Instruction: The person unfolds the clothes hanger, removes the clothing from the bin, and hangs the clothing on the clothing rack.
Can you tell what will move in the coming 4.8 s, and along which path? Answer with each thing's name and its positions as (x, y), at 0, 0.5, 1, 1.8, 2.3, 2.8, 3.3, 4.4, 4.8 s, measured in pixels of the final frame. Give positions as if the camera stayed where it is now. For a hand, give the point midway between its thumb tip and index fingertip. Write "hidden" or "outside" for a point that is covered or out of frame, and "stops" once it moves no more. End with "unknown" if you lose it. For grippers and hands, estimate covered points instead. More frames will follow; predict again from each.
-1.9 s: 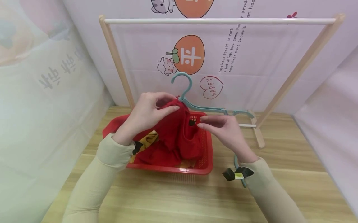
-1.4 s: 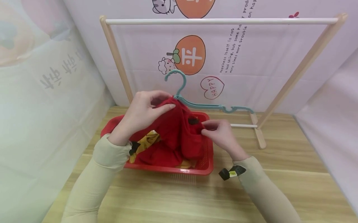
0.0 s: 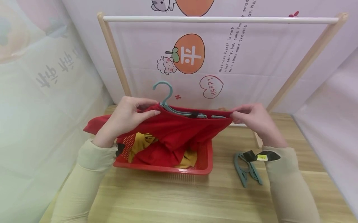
red T-shirt: (172, 133) (175, 130) (175, 129) (177, 130) (184, 124) (191, 122) (189, 119) stops
teal folding hanger: (163, 105) (173, 99) (164, 95) (170, 94) (186, 78) (202, 82) (187, 68) (193, 71) (178, 69)
left hand: (162, 109) (173, 105) (164, 100) (166, 101) (148, 97) (160, 97) (144, 88) (162, 87) (152, 87)
right hand: (234, 113) (209, 102) (225, 106) (209, 109) (226, 97) (215, 87) (235, 91) (240, 92) (253, 96)

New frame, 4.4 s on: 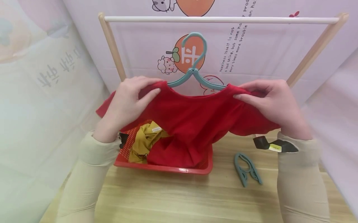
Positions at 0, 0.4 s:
teal folding hanger: (194, 71) (178, 68)
left hand: (163, 86) (153, 86)
right hand: (240, 92) (254, 95)

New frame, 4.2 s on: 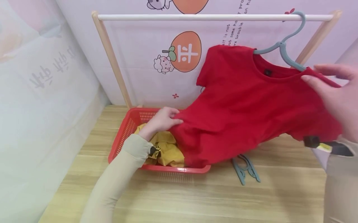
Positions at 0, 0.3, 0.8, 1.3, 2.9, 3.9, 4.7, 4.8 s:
red T-shirt: (252, 104) (248, 100) (248, 100) (251, 100) (265, 91) (269, 95) (266, 94) (264, 93)
left hand: (186, 119) (176, 111) (147, 126) (132, 144) (134, 146) unknown
right hand: (314, 70) (254, 99) (217, 126) (211, 131) (264, 100) (258, 137) (228, 113) (226, 109)

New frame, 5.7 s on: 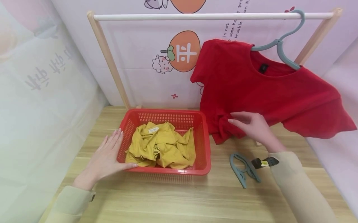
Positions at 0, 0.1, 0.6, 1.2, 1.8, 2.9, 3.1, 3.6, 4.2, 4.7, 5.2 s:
teal folding hanger: (243, 168) (243, 168) (243, 168) (242, 168) (241, 168) (222, 131) (217, 128) (207, 123) (201, 122) (195, 125) (187, 134)
right hand: (234, 118) (237, 121) (249, 152) (250, 167) (251, 167) (232, 131) (227, 128) (217, 122) (211, 121) (206, 124) (197, 133)

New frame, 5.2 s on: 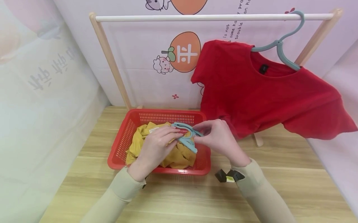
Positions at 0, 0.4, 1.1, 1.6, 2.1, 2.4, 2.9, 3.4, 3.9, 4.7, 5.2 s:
teal folding hanger: (187, 134) (187, 135) (187, 138) (187, 142) (188, 139) (190, 131) (190, 113) (191, 99) (185, 99) (180, 102) (178, 101)
left hand: (185, 137) (183, 138) (183, 137) (183, 131) (176, 128) (167, 123) (155, 113) (156, 110) (156, 109) (161, 111) (157, 110)
right hand: (197, 133) (196, 133) (197, 128) (196, 130) (204, 123) (218, 115) (231, 107) (228, 105) (222, 108) (217, 111) (225, 108)

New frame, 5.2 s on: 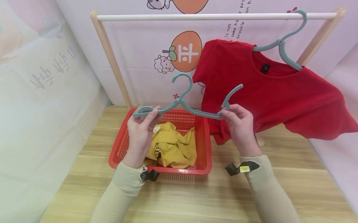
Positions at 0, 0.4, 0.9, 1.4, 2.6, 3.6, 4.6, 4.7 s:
teal folding hanger: (180, 100) (180, 98) (179, 97) (177, 92) (179, 97) (188, 99) (200, 83) (200, 84)
left hand: (158, 109) (159, 108) (157, 107) (156, 104) (159, 107) (147, 105) (134, 97) (134, 98)
right hand: (226, 108) (232, 106) (231, 110) (230, 105) (227, 112) (235, 115) (240, 109) (240, 109)

